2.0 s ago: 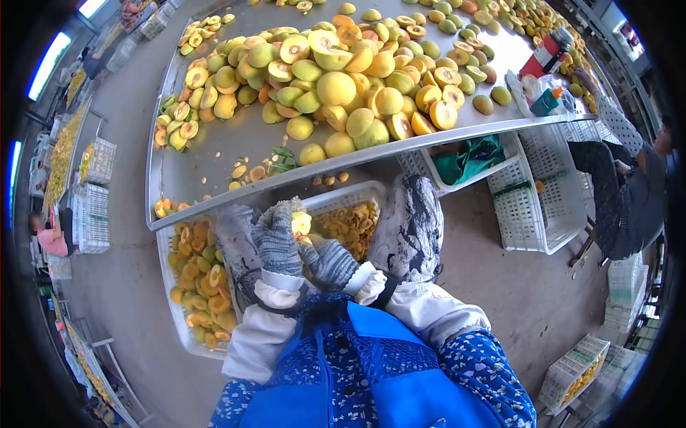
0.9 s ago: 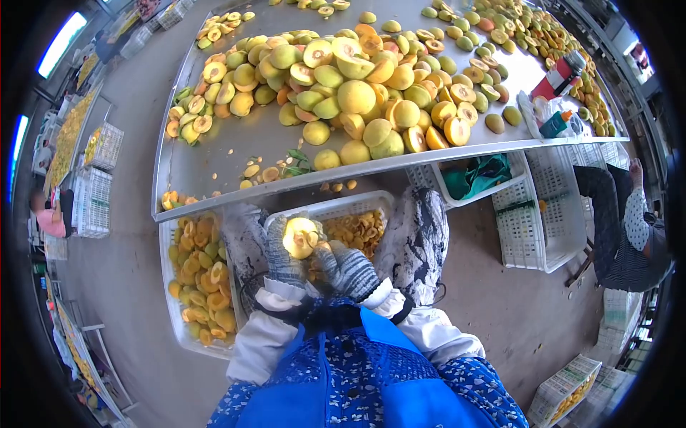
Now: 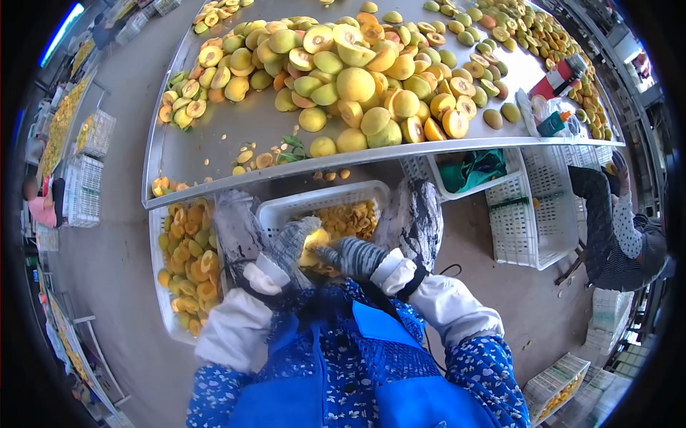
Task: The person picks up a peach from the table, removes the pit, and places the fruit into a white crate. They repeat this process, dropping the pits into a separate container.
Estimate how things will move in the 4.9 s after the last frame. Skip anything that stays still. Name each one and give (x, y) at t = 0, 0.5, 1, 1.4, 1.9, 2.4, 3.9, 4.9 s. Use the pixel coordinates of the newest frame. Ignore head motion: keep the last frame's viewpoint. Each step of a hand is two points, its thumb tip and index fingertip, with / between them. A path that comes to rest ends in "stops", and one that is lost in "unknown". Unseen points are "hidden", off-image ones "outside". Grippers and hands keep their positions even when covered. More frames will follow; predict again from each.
small pitting knife: (319, 250) (307, 239) (310, 254) (313, 264) (319, 253) (328, 239) (290, 220) (332, 262)
yellow peach half: (313, 246) (310, 233) (295, 231) hidden hidden hidden hidden hidden
yellow-green peach half: (323, 148) (323, 148) (323, 148) (323, 148) (327, 144) (283, 140) (282, 212) (214, 230)
left hand: (310, 239)/(319, 229) (301, 218)/(310, 215) (276, 209)/(297, 210) (197, 250)/(190, 245) (328, 147)/(314, 131) (294, 152)/(282, 130) (258, 195)/(282, 194) (220, 224)/(208, 217)
right hand: (317, 249)/(319, 259) (308, 250)/(304, 249) (305, 271)/(295, 264) (312, 264)/(314, 267) (319, 252)/(322, 256) (325, 241)/(326, 242) (298, 243)/(285, 218) (317, 268)/(327, 270)

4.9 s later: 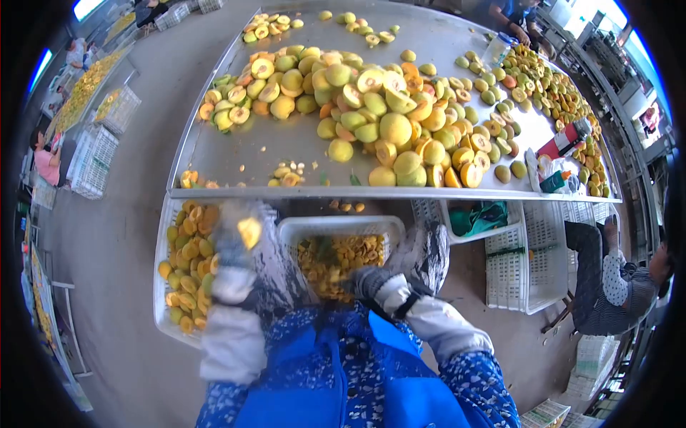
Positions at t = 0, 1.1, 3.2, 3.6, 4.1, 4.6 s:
small pitting knife: (347, 282) (307, 255) hidden (339, 268) (365, 256) (310, 230)
yellow-green peach half: (341, 150) (312, 204) hidden hidden hidden hidden
large yellow peach half: (396, 129) (396, 129) (396, 129) (396, 129) (369, 141) (294, 222)
left hand: (258, 227)/(245, 218) (316, 189)/(317, 184) (220, 249)/(217, 240) (371, 144)/(374, 119) (366, 149)/(372, 126) (292, 216)/(286, 205)
right hand: (334, 285)/(340, 289) (325, 280)/(311, 260) (340, 287)/(337, 273) (345, 271)/(335, 278) (365, 263)/(358, 259) (319, 249)/(311, 240)

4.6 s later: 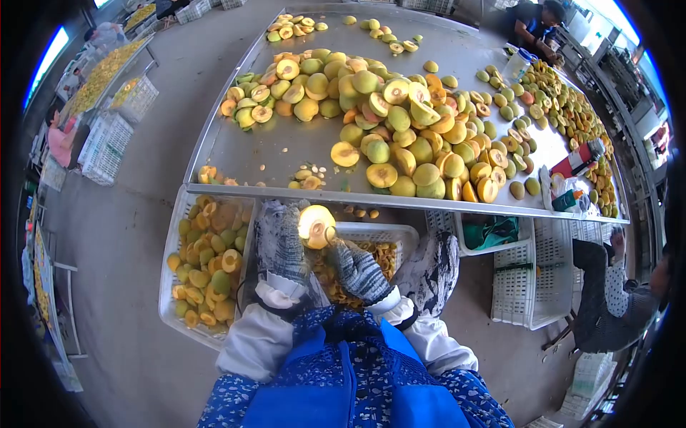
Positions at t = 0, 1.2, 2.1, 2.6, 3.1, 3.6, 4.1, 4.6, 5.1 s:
small pitting knife: (331, 235) (343, 243) (340, 262) (339, 272) (334, 283) (361, 281) (370, 260) (346, 258) (326, 247)
large yellow peach half: (316, 226) (341, 234) (345, 251) (348, 261) (247, 253) hidden hidden hidden hidden
yellow peach half: (382, 174) (382, 174) (382, 174) (382, 174) (382, 174) (385, 174) (369, 164) (317, 240) (326, 243)
left hand: (315, 220)/(309, 209) (329, 228)/(331, 218) (355, 252)/(359, 249) (343, 249)/(349, 247) (233, 245)/(242, 238) (392, 172)/(363, 165) (376, 155)/(375, 151) (304, 231)/(308, 225) (308, 238)/(318, 230)
right hand: (340, 255)/(332, 245) (341, 264)/(337, 247) (348, 288)/(339, 266) (342, 277)/(332, 273) (334, 285)/(330, 287) (366, 286)/(363, 287) (374, 280)/(373, 277) (346, 274)/(347, 260) (336, 264)/(322, 244)

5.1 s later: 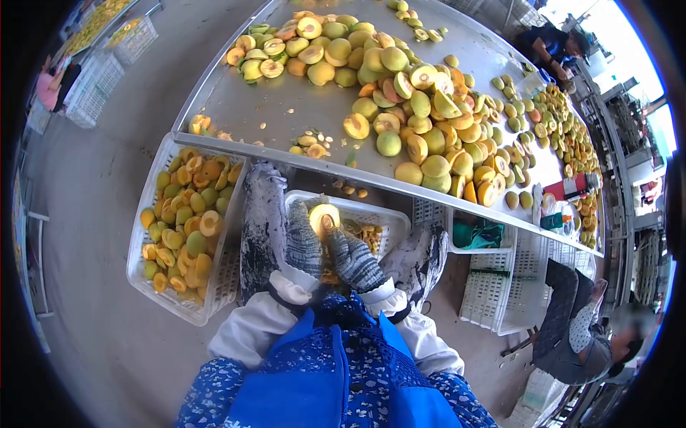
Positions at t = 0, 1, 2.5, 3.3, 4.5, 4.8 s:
small pitting knife: (328, 225) (343, 257) (337, 252) (426, 221) (368, 225) (374, 209)
yellow peach half: (324, 219) (348, 239) hidden hidden hidden hidden
large yellow-green peach half: (446, 105) (446, 105) (446, 105) (445, 118) (338, 213) (348, 206)
left hand: (310, 212)/(320, 205) (348, 228)/(355, 224) (218, 227)/(222, 201) (449, 127)/(463, 111) (325, 192)/(342, 194) (344, 209)/(347, 197)
right hand: (335, 244)/(325, 221) (346, 273)/(337, 260) (338, 253)/(330, 271) (419, 221)/(413, 217) (356, 236)/(366, 217) (359, 218)/(359, 215)

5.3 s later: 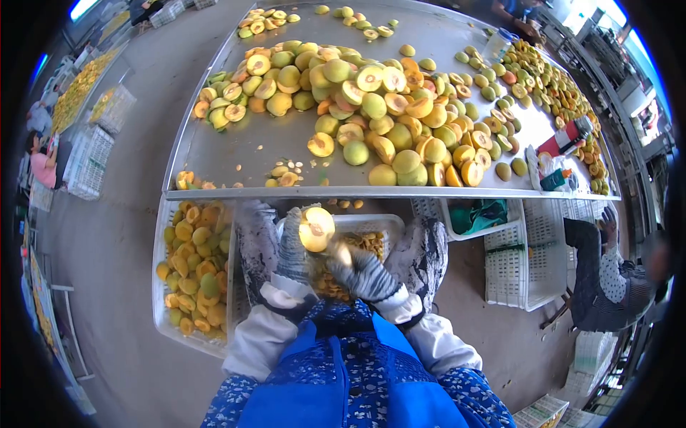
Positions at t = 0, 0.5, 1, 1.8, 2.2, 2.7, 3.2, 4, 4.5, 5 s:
small pitting knife: (341, 253) (328, 244) (330, 257) hidden hidden hidden (315, 258) (311, 283) (330, 278) (337, 262)
large yellow-green peach half: (316, 229) (323, 241) (327, 253) (338, 241) (328, 233) (316, 224) (312, 248) (311, 263) hidden hidden
left hand: (296, 214)/(310, 210) (297, 226)/(316, 223) (310, 238)/(312, 228) (325, 228)/(334, 229) (336, 230)/(332, 228) (311, 220)/(314, 215) (301, 232)/(313, 235) (299, 245)/(311, 245) (199, 204)/(183, 197) (332, 151)/(322, 136)
right hand: (334, 261)/(332, 256) (331, 256)/(337, 250) (333, 262)/(344, 263) (333, 282)/(333, 256) (333, 280)/(331, 256) (317, 265)/(314, 247) (315, 279)/(309, 269) (306, 289)/(299, 286) (329, 279)/(329, 289) (341, 263)/(337, 264)

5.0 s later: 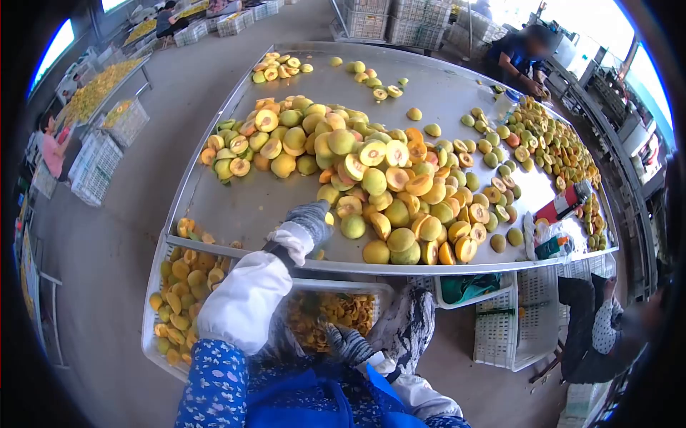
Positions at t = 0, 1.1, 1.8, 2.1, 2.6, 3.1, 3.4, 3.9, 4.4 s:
small pitting knife: (326, 326) (312, 307) (326, 312) (313, 340) (316, 332) (348, 316) (310, 306) (308, 305) (321, 314)
yellow peach half: (327, 218) (312, 302) (330, 307) (306, 288) hidden hidden hidden hidden hidden
green peach half: (353, 227) (353, 227) (353, 227) (353, 227) (353, 227) (320, 236) (297, 291) (306, 303) (317, 305)
left hand: (330, 224)/(322, 207) (288, 289)/(306, 286) (324, 287)/(333, 293) (290, 276)/(307, 275) (327, 242)/(330, 215) (321, 241)/(328, 220) (286, 277)/(297, 271) (293, 295)/(306, 292) (306, 291)/(317, 293)
right hand: (329, 328)/(325, 328) (315, 324)/(316, 308) (329, 332)/(318, 320) (328, 336)/(309, 338) (319, 339)/(313, 338) (348, 321)/(338, 317) (315, 318)/(312, 308) (311, 319)/(312, 315) (322, 333)/(313, 330)

